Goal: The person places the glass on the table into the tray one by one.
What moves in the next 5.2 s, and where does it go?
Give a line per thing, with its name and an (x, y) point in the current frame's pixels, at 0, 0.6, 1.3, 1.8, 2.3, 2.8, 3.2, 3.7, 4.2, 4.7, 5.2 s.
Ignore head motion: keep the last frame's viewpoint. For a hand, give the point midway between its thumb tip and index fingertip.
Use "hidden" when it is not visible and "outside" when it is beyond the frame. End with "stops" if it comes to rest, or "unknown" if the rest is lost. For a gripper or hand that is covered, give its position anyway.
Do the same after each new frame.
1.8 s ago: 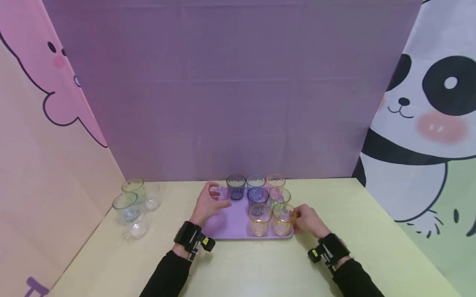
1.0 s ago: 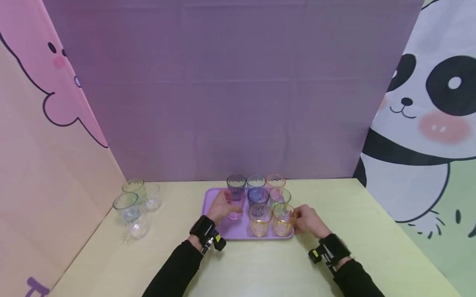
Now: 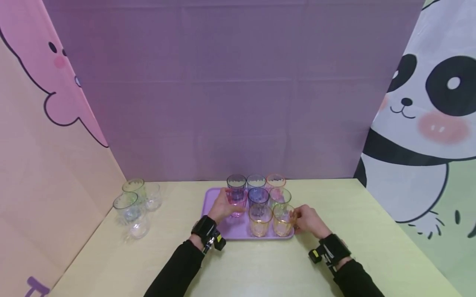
clear glass: (137, 224) (137, 224) (137, 224) (137, 224) hidden hidden hidden (139, 223) (155, 217) (178, 209) (193, 203)
left hand: (239, 199) (230, 195) (209, 194) (200, 195) (174, 194) (155, 203) (147, 211) (144, 221) (160, 211) (180, 203) (199, 203)

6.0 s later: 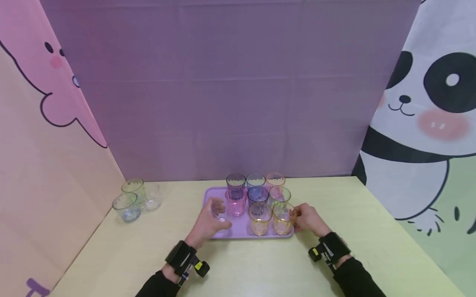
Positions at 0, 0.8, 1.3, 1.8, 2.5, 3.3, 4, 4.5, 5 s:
clear glass: (221, 212) (233, 218) stops
left hand: (229, 213) (238, 217) (238, 217) (238, 216) (234, 208) (189, 186) (140, 188) (127, 199) (128, 203)

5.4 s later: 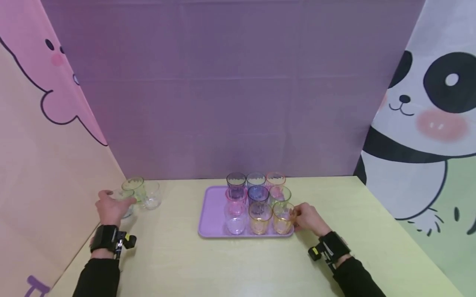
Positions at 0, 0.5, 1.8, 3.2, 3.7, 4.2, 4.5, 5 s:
light blue glass: (123, 203) (139, 195) (207, 185) (216, 186) stops
left hand: (125, 195) (143, 183) (211, 178) (217, 181) (213, 183) (192, 178) (176, 178) (152, 188)

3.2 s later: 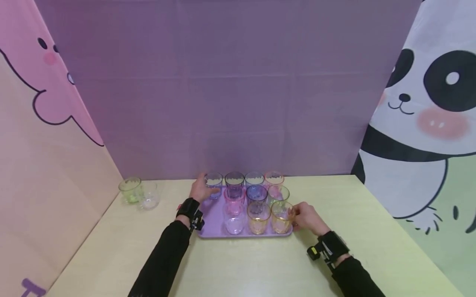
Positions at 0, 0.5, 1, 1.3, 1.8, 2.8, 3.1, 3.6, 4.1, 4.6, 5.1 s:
clear glass: (148, 196) (148, 196) (148, 196) (148, 196) (148, 196) (153, 191) (161, 187) (179, 189) (197, 189) (206, 196) (211, 200)
left hand: (214, 181) (211, 183) (189, 178) (173, 178) (149, 188) (154, 187) (163, 184) (184, 185) (204, 186) (212, 191) (215, 196)

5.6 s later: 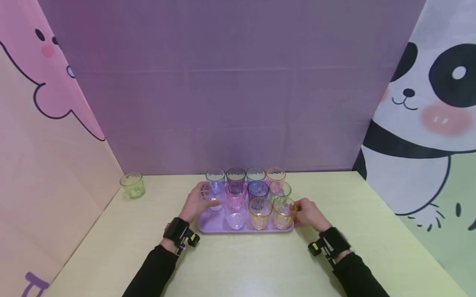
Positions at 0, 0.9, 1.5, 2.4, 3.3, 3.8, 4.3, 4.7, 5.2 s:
green glass: (133, 185) (133, 185) (133, 185) (134, 182) (140, 184) (143, 186) (160, 186) (170, 189) (185, 194)
left hand: (216, 192) (204, 186) (140, 180) (132, 180) (139, 176) (146, 177) (165, 177) (176, 180) (192, 188)

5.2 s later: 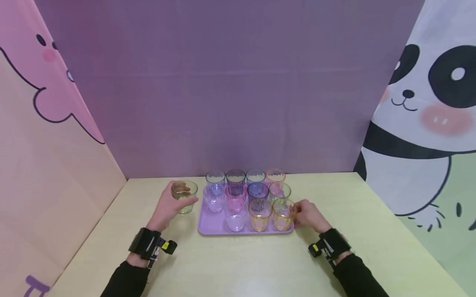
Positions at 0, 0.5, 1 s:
green glass: (184, 197) (200, 212) (209, 215)
left hand: (192, 191) (209, 208) (213, 213)

